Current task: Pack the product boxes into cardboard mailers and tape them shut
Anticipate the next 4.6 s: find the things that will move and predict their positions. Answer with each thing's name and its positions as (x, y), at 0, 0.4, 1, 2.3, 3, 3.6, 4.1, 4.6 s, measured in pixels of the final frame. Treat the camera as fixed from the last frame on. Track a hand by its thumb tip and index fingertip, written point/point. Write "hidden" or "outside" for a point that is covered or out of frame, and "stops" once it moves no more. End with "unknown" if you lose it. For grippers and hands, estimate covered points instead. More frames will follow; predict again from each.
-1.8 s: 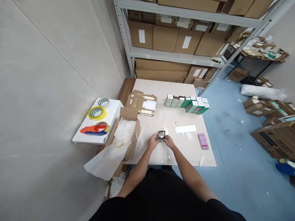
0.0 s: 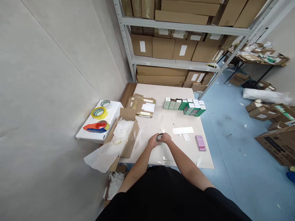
pale blue bottle with steel lid: (160, 137) (160, 137) (164, 123) (170, 125) (174, 121) (174, 122) stops
right hand: (159, 142)/(161, 138) (159, 139)/(161, 133) (165, 120)/(167, 117) (167, 134)/(171, 118) (174, 132)/(179, 113) (173, 131)/(181, 113) (174, 133)/(181, 113) (175, 132)/(181, 114)

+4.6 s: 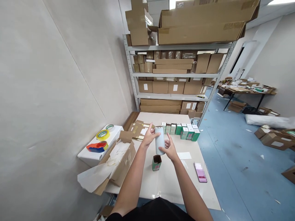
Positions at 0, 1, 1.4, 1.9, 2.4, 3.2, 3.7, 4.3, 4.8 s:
green product box: (157, 163) (157, 163) (157, 163) (157, 163) (157, 163) (157, 163) (153, 157) (148, 150) (147, 148)
pale blue bottle with steel lid: (159, 141) (164, 141) (168, 141) (166, 149) (158, 151) (157, 160) (154, 154) (149, 148) (147, 144)
left hand: (161, 133)/(153, 122) (169, 136)/(159, 122) (171, 136)/(161, 123) (167, 140)/(161, 133) (158, 148)/(155, 140) (158, 164)/(154, 155) (153, 160)/(151, 153) (147, 151)/(145, 145) (139, 146)/(139, 139)
right hand: (159, 147)/(167, 133) (162, 148)/(172, 133) (166, 148)/(175, 134) (165, 154)/(171, 139) (163, 161)/(165, 150) (159, 168)/(160, 157) (153, 162)/(155, 154) (148, 154)/(150, 147) (145, 149)/(149, 142)

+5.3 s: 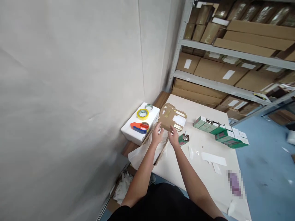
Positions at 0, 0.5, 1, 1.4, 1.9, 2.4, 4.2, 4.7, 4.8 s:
orange and blue tape dispenser: (140, 127) (139, 128) (168, 130) (204, 154) (219, 184) (219, 190) stops
cardboard mailer with white label: (174, 118) (174, 118) (174, 118) (174, 118) (174, 118) (174, 118) (172, 117) (176, 114) (177, 113)
left hand: (163, 129)/(161, 123) (123, 140)/(123, 136) (147, 134)/(146, 130) (184, 136)/(182, 132) (210, 160)/(207, 153) (222, 165)/(218, 157) (165, 117)/(162, 114) (165, 113)/(164, 111) (167, 111)/(165, 109)
right hand: (168, 132)/(169, 125) (141, 133)/(140, 130) (169, 137)/(170, 136) (205, 160)/(206, 161) (218, 189)/(220, 189) (226, 176)/(225, 171) (178, 127)/(179, 124) (185, 122)/(188, 120) (187, 120)/(190, 118)

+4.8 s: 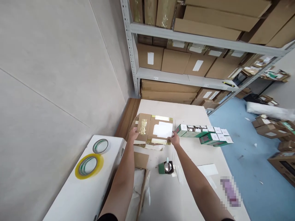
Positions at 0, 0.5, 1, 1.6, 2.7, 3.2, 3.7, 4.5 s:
cardboard mailer with white label: (155, 130) (174, 128) (205, 167) (206, 207) (192, 212) (199, 214) (193, 207) (193, 208)
left hand: (140, 133)/(138, 129) (151, 132)/(150, 122) (180, 176)/(175, 155) outside/(172, 199) (175, 216)/(164, 201) (185, 213)/(175, 194) (184, 211)/(174, 189) unknown
right hand: (169, 137)/(172, 132) (196, 144)/(197, 132) (238, 188)/(233, 167) (240, 219)/(232, 195) (212, 218)/(208, 201) (221, 219)/(213, 211) outside/(205, 206) (210, 213)/(209, 204)

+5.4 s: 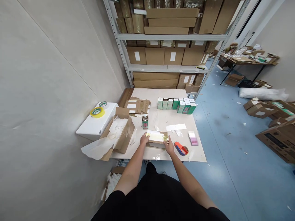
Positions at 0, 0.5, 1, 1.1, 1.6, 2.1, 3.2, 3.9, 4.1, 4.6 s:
orange and blue tape dispenser: (181, 149) (181, 149) (181, 149) (181, 149) (180, 146) (182, 147) (167, 138) stops
cardboard mailer with white label: (157, 139) (156, 142) (155, 143) (155, 142) (158, 141) (158, 140) (160, 142) (161, 145) stops
left hand: (150, 135)/(148, 133) (148, 139)/(145, 137) (149, 139)/(146, 138) (148, 138)/(145, 137) (150, 136)/(148, 134) (151, 136)/(148, 134) (153, 138)/(149, 131) (156, 139)/(161, 133) (158, 137)/(160, 133) (152, 127)/(153, 127)
right hand: (164, 141)/(168, 136) (165, 144)/(167, 139) (163, 143)/(165, 138) (163, 143)/(165, 137) (181, 143)/(181, 142) (181, 152)/(181, 150) (164, 143)/(165, 141) (165, 142)/(165, 140) (164, 142)/(165, 140) (167, 141)/(166, 139)

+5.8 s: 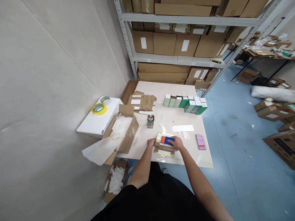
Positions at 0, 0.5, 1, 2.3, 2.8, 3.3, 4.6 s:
orange and blue tape dispenser: (167, 141) (167, 140) (170, 140) (187, 148) (189, 150) stops
left hand: (156, 139)/(156, 139) (157, 143)/(156, 134) (160, 146)/(158, 133) (160, 146)/(159, 133) (162, 138)/(157, 133) (160, 138)/(158, 134) (158, 143)/(154, 135)
right hand: (168, 140)/(170, 139) (167, 140)/(171, 140) (169, 141)/(174, 140) (186, 151)/(186, 151) (174, 142)/(176, 144) (176, 143)/(177, 145) (177, 141)/(181, 138)

